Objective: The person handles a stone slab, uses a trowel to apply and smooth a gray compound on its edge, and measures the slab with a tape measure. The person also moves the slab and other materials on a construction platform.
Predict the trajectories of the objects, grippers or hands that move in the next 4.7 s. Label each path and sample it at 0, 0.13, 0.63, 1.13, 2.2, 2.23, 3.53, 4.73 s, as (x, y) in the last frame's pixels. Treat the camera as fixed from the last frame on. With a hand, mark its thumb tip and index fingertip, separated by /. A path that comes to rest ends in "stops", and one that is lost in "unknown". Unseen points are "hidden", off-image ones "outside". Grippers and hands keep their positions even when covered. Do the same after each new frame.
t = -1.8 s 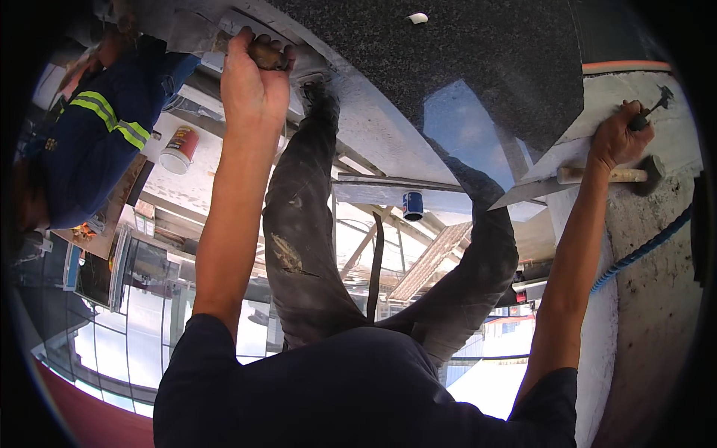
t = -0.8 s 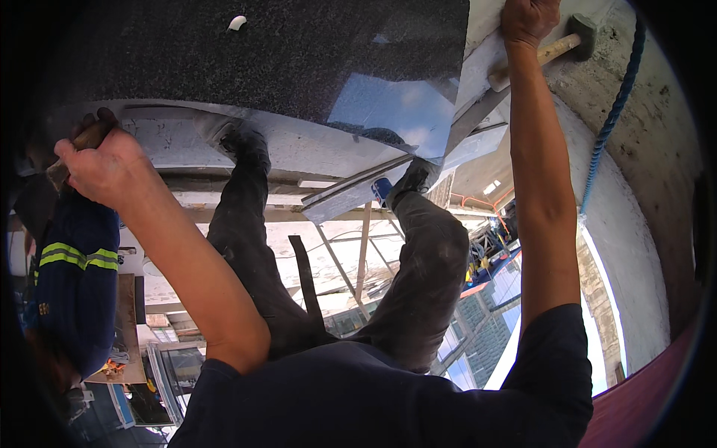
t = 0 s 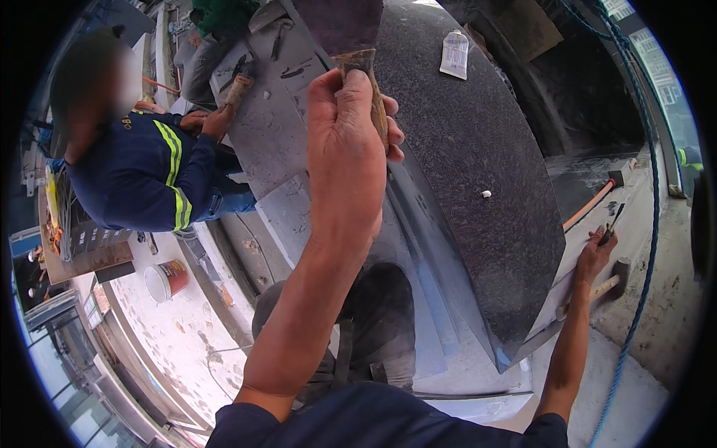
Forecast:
putty knife with shiny blade and wooden handle: (354, 56) (369, 74) (378, 212) (456, 207) (425, 220) (430, 226) (455, 290) (459, 337)
putty knife with dark blade and wooden handle: (609, 228) (611, 224) (607, 218) (555, 286) (485, 331) (474, 326) (539, 323) (613, 349)
left hand: (365, 78)/(366, 77) (377, 101)/(381, 92) (377, 247)/(385, 218) (457, 235)/(465, 212) (410, 221)/(416, 250) (413, 224)/(416, 259) (458, 291)/(457, 282) (457, 341)/(450, 334)
right hand: (602, 226)/(607, 227) (603, 223)/(608, 223) (603, 214)/(606, 215) (555, 300)/(545, 283) (497, 339)/(476, 319) (480, 336)/(456, 317) (538, 329)/(546, 329) (598, 358)/(604, 333)

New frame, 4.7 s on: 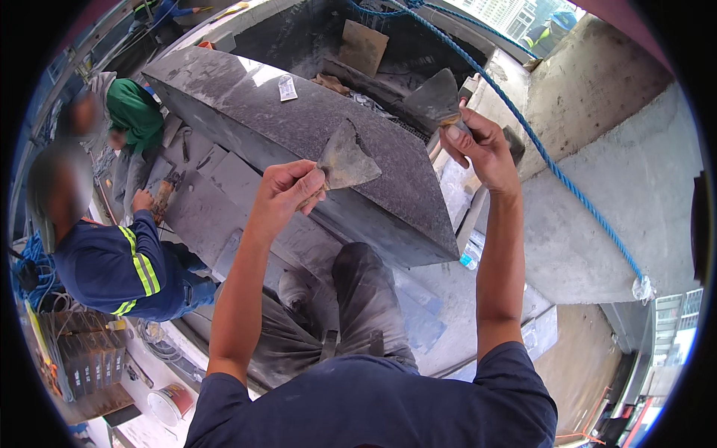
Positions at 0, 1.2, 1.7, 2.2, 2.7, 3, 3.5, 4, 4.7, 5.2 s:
putty knife with shiny blade and wooden handle: (326, 177) (304, 140) (307, 149) (319, 155) (272, 135) (280, 138) (316, 160) (305, 165) (349, 204) (339, 203)
putty knife with dark blade and wooden handle: (450, 119) (351, 144) (332, 143) (330, 138) (346, 158) (325, 158) (341, 149) (404, 182) (424, 202) (430, 182)
left hand: (319, 172)/(325, 186) (310, 154)/(311, 147) (313, 155)/(308, 150) (328, 169)/(325, 152) (263, 137)/(277, 144) (261, 142)/(289, 156) (301, 156)/(317, 168) (299, 161)/(307, 162) (345, 204)/(348, 211) (336, 197)/(342, 199)
right hand: (442, 129)/(434, 121) (352, 154)/(355, 140) (334, 154)/(337, 138) (331, 152)/(333, 143) (352, 165)/(342, 162) (332, 166)/(323, 162) (344, 160)/(339, 155) (406, 202)/(406, 174) (432, 218)/(429, 199) (446, 202)/(438, 187)

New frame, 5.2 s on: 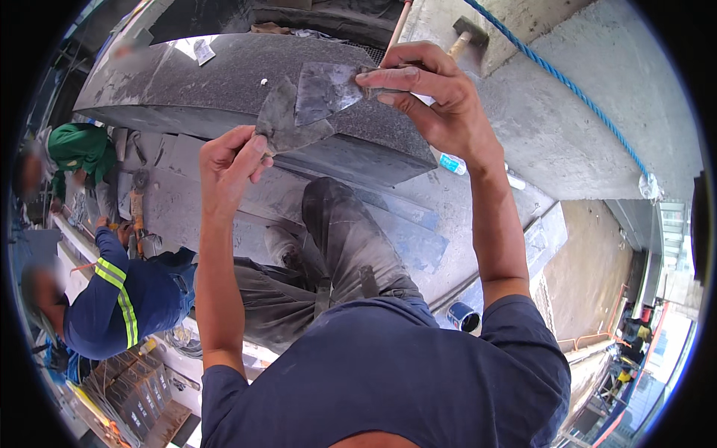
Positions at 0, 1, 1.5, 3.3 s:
putty knife with shiny blade and wooden handle: (268, 142) (249, 104) (267, 118) (106, 79)
putty knife with dark blade and wooden handle: (361, 83) (316, 108) (307, 103) (429, 14)
left hand: (261, 138)/(271, 137) (255, 114)/(257, 103) (266, 133)/(259, 112) (114, 80)/(112, 85)
right hand: (390, 101)/(371, 86) (324, 118)/(320, 103) (313, 115)/(309, 98) (415, 17)/(434, 22)

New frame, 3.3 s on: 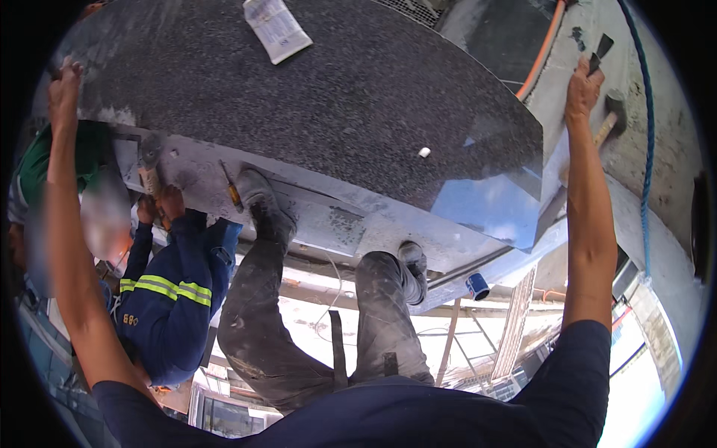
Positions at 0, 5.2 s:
putty knife with dark blade and wooden handle: (595, 60) (575, 40)
left hand: (72, 65)/(72, 68) (73, 63)/(66, 83)
right hand: (582, 57)/(590, 66) (562, 44)/(565, 41)

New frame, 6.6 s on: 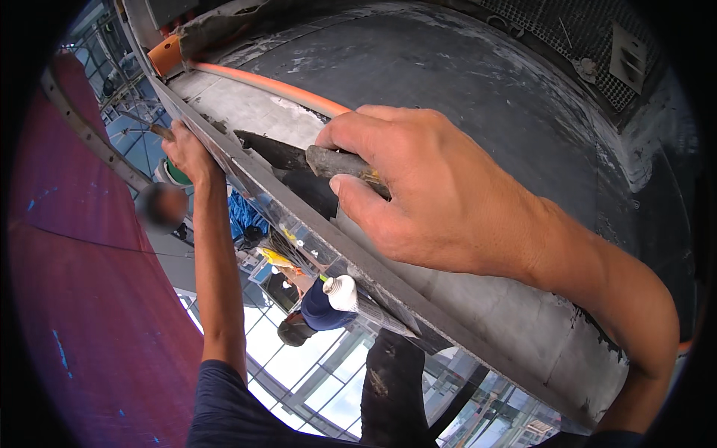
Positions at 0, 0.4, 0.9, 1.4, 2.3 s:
putty knife with dark blade and wooden handle: (314, 160) (306, 166) (343, 166) (305, 161) (296, 170)
right hand: (355, 180)/(370, 175) (355, 189)/(351, 170) (389, 179)/(345, 147) (366, 172)/(334, 153) (347, 201)/(294, 163)

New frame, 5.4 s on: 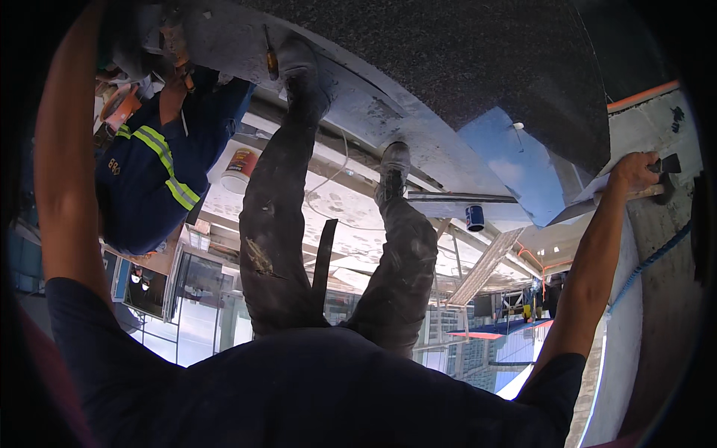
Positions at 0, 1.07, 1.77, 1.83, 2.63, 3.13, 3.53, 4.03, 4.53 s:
putty knife with shiny blade and wooden handle: hidden hidden hidden hidden (268, 247) (256, 235) (257, 219) (310, 144) (352, 109)
putty knife with dark blade and wooden handle: (659, 167) (672, 135) hidden (673, 120) (358, 160) (268, 193) (287, 185) (358, 161) (347, 138)
right hand: (653, 153)/(645, 164) (663, 121)/(660, 129) unknown

